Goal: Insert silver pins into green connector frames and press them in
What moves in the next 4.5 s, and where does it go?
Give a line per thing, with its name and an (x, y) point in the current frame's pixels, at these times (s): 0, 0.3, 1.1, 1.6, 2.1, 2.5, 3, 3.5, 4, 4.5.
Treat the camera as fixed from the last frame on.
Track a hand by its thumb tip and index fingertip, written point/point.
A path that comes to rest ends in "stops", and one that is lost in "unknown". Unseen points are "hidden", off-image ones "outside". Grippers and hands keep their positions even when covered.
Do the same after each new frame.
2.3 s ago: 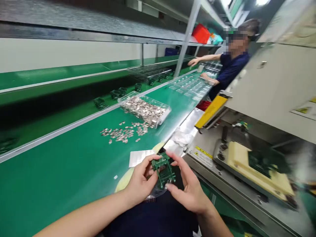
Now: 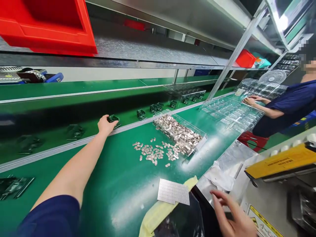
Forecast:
green connector frame: (113, 120) (120, 118) stops
green connector frame: (75, 132) (75, 132) (78, 129) (99, 165) (102, 165) (151, 185) (163, 207) (162, 206) (164, 210) (166, 216)
small silver metal clip: hidden hidden hidden hidden (174, 160) (173, 183) hidden hidden hidden hidden
left hand: (118, 121)/(110, 116) (133, 121)/(132, 118) (82, 128)/(75, 123) (103, 168)/(90, 150) (107, 171)/(102, 155) (157, 201)/(147, 176) (163, 216)/(160, 194) (160, 210)/(160, 195) (162, 213)/(161, 198) (166, 220)/(163, 204)
right hand: (204, 192)/(203, 185) (181, 164)/(179, 157) (175, 159)/(174, 158) (173, 160)/(172, 157) (176, 160)/(175, 161) (178, 183)/(175, 181) (167, 209)/(167, 213) (166, 208)/(167, 207) (168, 213)/(168, 215) (167, 219)/(174, 219)

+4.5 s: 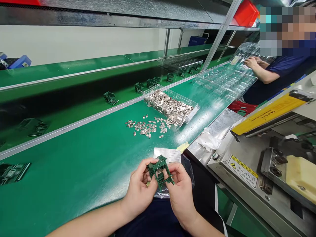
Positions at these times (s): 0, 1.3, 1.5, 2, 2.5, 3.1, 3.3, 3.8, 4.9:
green connector frame: hidden hidden hidden hidden outside outside outside outside (218, 177)
green connector frame: (160, 172) (176, 150) (176, 151) (176, 150) (169, 147) (175, 165) (181, 169) outside outside
left hand: (160, 174)/(158, 163) (169, 153)/(172, 143) (169, 153)/(172, 144) (169, 153)/(173, 144) (169, 150)/(166, 141) (173, 167)/(171, 157) (179, 169)/(177, 159) outside (222, 197)/(229, 175)
right hand: (160, 173)/(167, 172) (170, 164)/(170, 172) (170, 164)/(170, 172) (170, 168)/(170, 172) (182, 171)/(180, 170) (175, 163)/(178, 166) (186, 170)/(191, 152) outside unknown

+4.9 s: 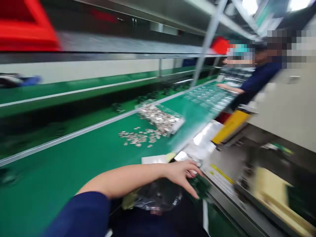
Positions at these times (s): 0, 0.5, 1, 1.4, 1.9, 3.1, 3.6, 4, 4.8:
green connector frame: (200, 186) (191, 165) (100, 113) (110, 110) stops
green connector frame: (7, 176) (7, 176) (7, 176) (7, 176) (40, 168) (135, 172) (135, 175) (140, 181) (145, 152)
small silver metal clip: hidden hidden hidden (139, 143) (131, 152) hidden hidden hidden hidden
left hand: (197, 202)/(204, 181) (179, 171)/(185, 158) (98, 109)/(95, 107) (67, 150)/(62, 143) (46, 168)/(37, 160) (130, 172)/(131, 163) (132, 174)/(132, 165) (140, 183)/(138, 171) (146, 156)/(144, 148)

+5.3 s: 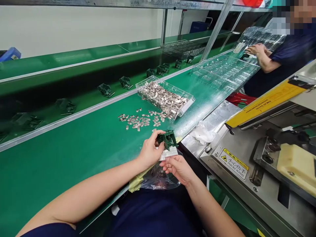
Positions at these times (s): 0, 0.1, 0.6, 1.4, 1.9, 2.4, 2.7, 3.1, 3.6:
green connector frame: (167, 140) (168, 141) (169, 141) (164, 143) (166, 148) (171, 153) (178, 157) (212, 173) outside
left hand: (163, 144)/(165, 135) (165, 145)/(166, 135) (166, 145)/(166, 136) (163, 147)/(160, 137) (165, 153)/(161, 141) (167, 156)/(167, 146) (174, 159)/(173, 148) (201, 171)/(202, 160) outside
right hand: (164, 158)/(162, 163) (163, 159)/(161, 163) (161, 159)/(161, 163) (174, 153)/(174, 152) (167, 149)/(168, 153) (174, 152)/(177, 150) (183, 156)/(185, 144) (208, 170)/(214, 158) unknown

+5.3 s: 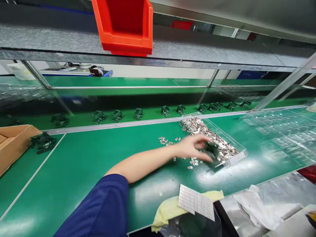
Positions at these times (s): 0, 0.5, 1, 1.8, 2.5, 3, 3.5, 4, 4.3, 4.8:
green connector frame: (211, 150) (162, 112) stops
green connector frame: (139, 113) (139, 113) (139, 121) (136, 147) (182, 192) (184, 195) (182, 197) (188, 208) (194, 214) (212, 199)
small silver metal clip: hidden hidden (176, 139) (176, 147) hidden hidden hidden hidden hidden hidden
left hand: (207, 160)/(207, 145) (158, 114)/(153, 105) (139, 123)/(137, 117) (139, 157)/(138, 143) (181, 203)/(180, 182) (179, 201)/(181, 185) (179, 198)/(179, 187) (182, 209)/(183, 194) (188, 215)/(189, 200) (203, 197)/(207, 186)

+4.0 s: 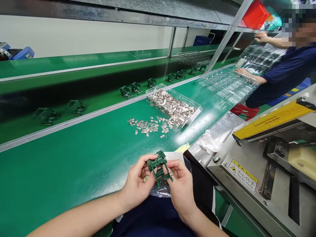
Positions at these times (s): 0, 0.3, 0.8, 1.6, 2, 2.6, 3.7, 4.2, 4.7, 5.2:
green connector frame: hidden hidden outside outside outside outside outside (263, 201) (222, 178) (119, 87)
green connector frame: (160, 168) (165, 170) (180, 151) (177, 146) (175, 158) (179, 166) outside outside hidden hidden
left hand: (157, 171)/(156, 159) (163, 172)/(162, 161) (175, 153)/(176, 144) (172, 150)/(173, 140) (173, 158)/(169, 149) (176, 170)/(174, 158) outside (218, 195)/(228, 179) (215, 184)/(221, 170) (125, 91)/(116, 86)
right hand: (163, 167)/(166, 168) (167, 170)/(171, 170) (176, 170)/(172, 171) (170, 173)/(170, 173) (185, 172)/(183, 172) (178, 164)/(179, 169) outside unknown

